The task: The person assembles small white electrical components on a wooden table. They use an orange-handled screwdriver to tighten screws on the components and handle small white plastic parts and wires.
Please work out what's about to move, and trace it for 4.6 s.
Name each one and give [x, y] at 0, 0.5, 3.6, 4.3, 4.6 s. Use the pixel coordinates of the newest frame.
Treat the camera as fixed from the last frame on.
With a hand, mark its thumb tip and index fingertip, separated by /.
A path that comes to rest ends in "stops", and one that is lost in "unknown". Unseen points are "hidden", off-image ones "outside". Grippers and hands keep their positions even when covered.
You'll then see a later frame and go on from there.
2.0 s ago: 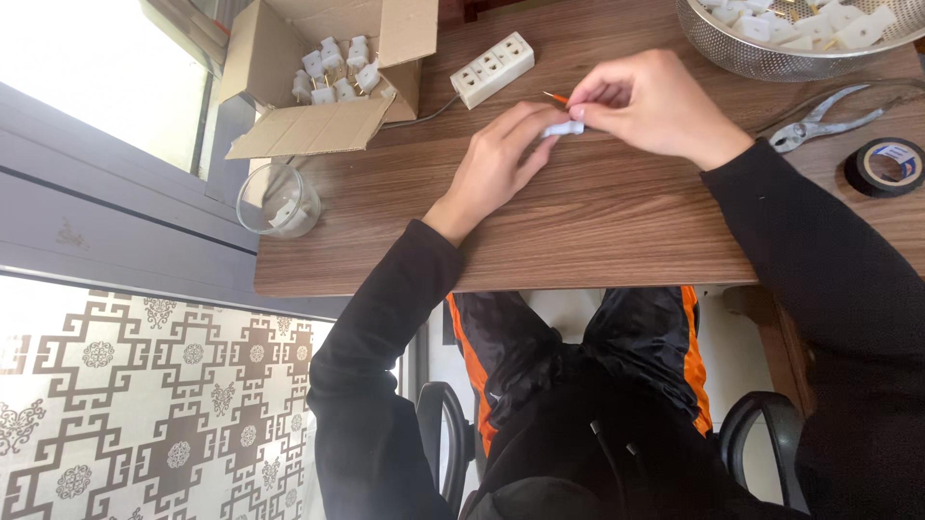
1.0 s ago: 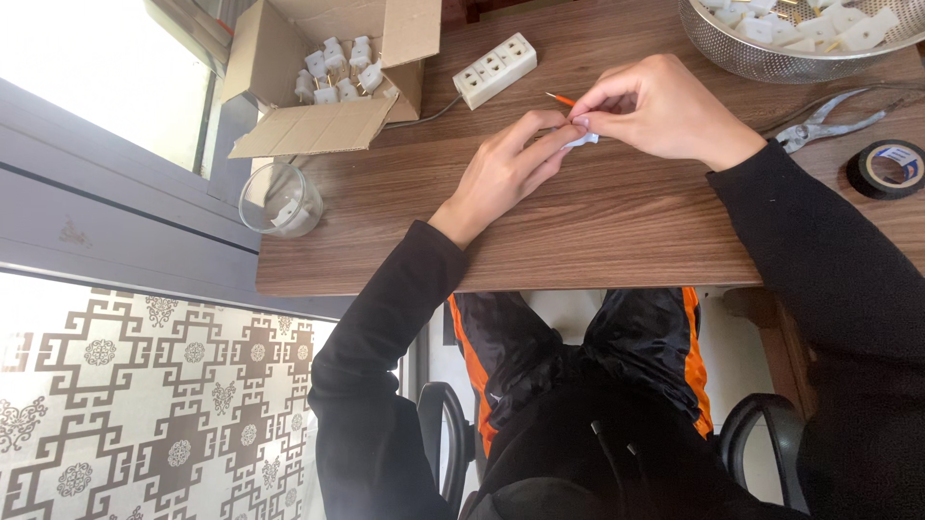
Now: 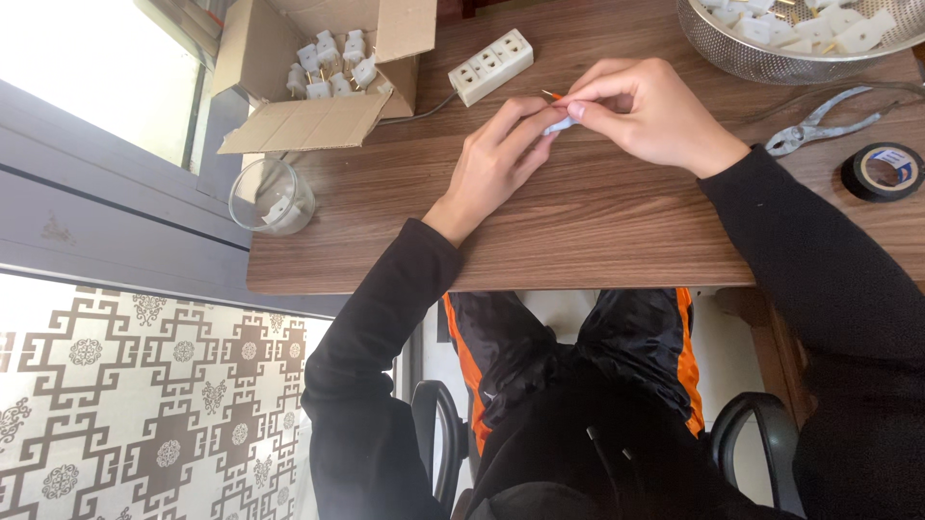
white two-pin plug: [561, 124] [566, 131] [581, 163] stops
orange-handled screwdriver: [559, 98] [559, 98] [626, 99] stops
left hand: [549, 130]/[563, 111] [553, 136]/[563, 121] [573, 183]/[575, 175] [570, 190]/[581, 183] [568, 190]/[581, 181]
right hand: [566, 107]/[556, 110] [570, 110]/[563, 119] [643, 78]/[633, 81] [629, 88]/[627, 80] [614, 93]/[636, 81]

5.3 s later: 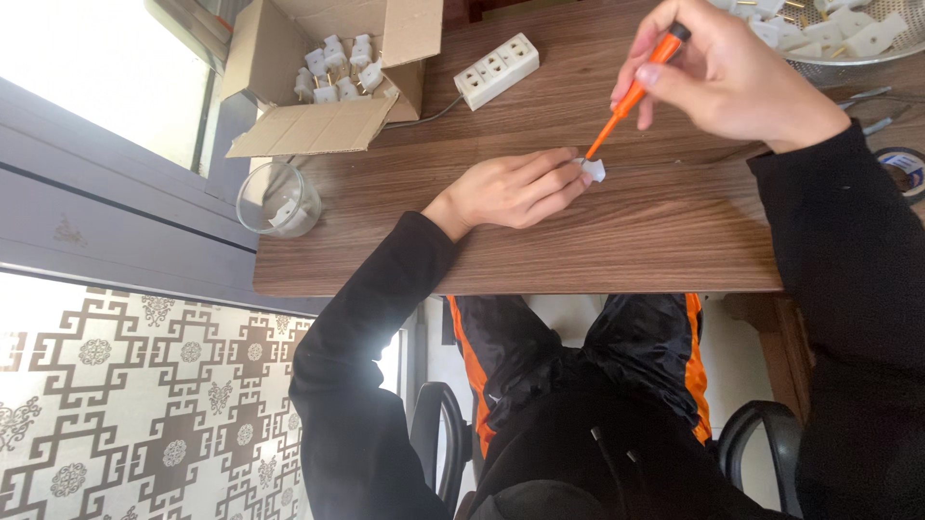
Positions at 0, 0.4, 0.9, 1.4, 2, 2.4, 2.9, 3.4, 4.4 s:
white two-pin plug: [590, 169] [590, 173] [590, 171] [592, 178] [594, 182] [591, 177] [576, 136] [569, 135] [551, 117]
orange-handled screwdriver: [636, 91] [631, 95] [632, 91] [634, 95] [630, 98] [629, 93] [642, 22] [607, 45] [584, 111]
left hand: [576, 193]/[588, 181] [569, 189]/[588, 178] [575, 197]/[590, 181] [572, 192]/[591, 181] [573, 193]/[591, 182] [571, 193]/[589, 180] [564, 143]/[577, 125] [565, 137]/[570, 120] [553, 131]/[556, 97]
right hand: [633, 70]/[632, 65] [624, 74]/[631, 62] [636, 58]/[626, 64] [632, 65]/[640, 63] [629, 67]/[635, 61] [617, 65]/[638, 80] outside/[660, 38] [610, 49]/[619, 41] [588, 100]/[603, 101]

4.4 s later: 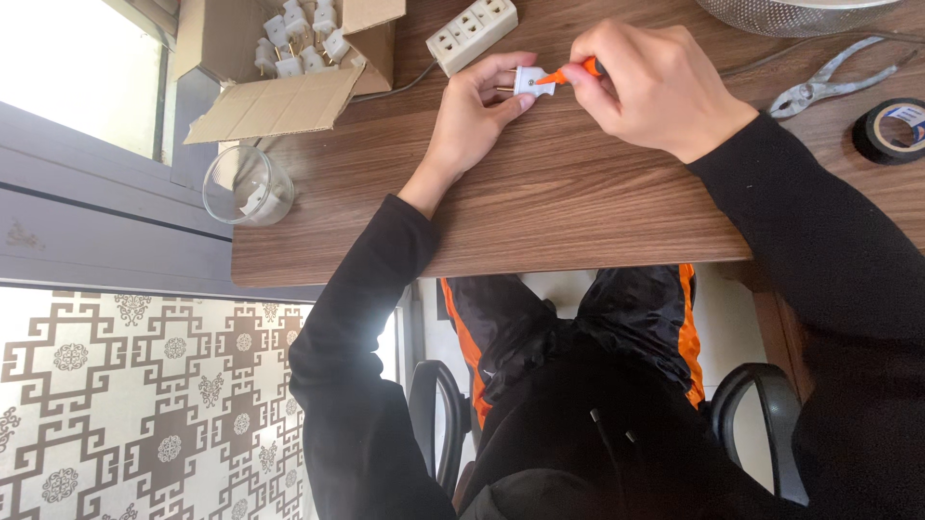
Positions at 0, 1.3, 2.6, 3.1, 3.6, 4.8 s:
left hand: [537, 97]/[537, 59] [527, 93]/[535, 65] [532, 89]/[535, 62] [526, 87]/[533, 58] [528, 89]/[534, 59] [522, 81]/[528, 51]
right hand: [572, 62]/[589, 61] [572, 87]/[596, 92] [576, 87]/[586, 64] [575, 72]/[595, 49] [570, 81]/[579, 57] [590, 69]/[589, 59]

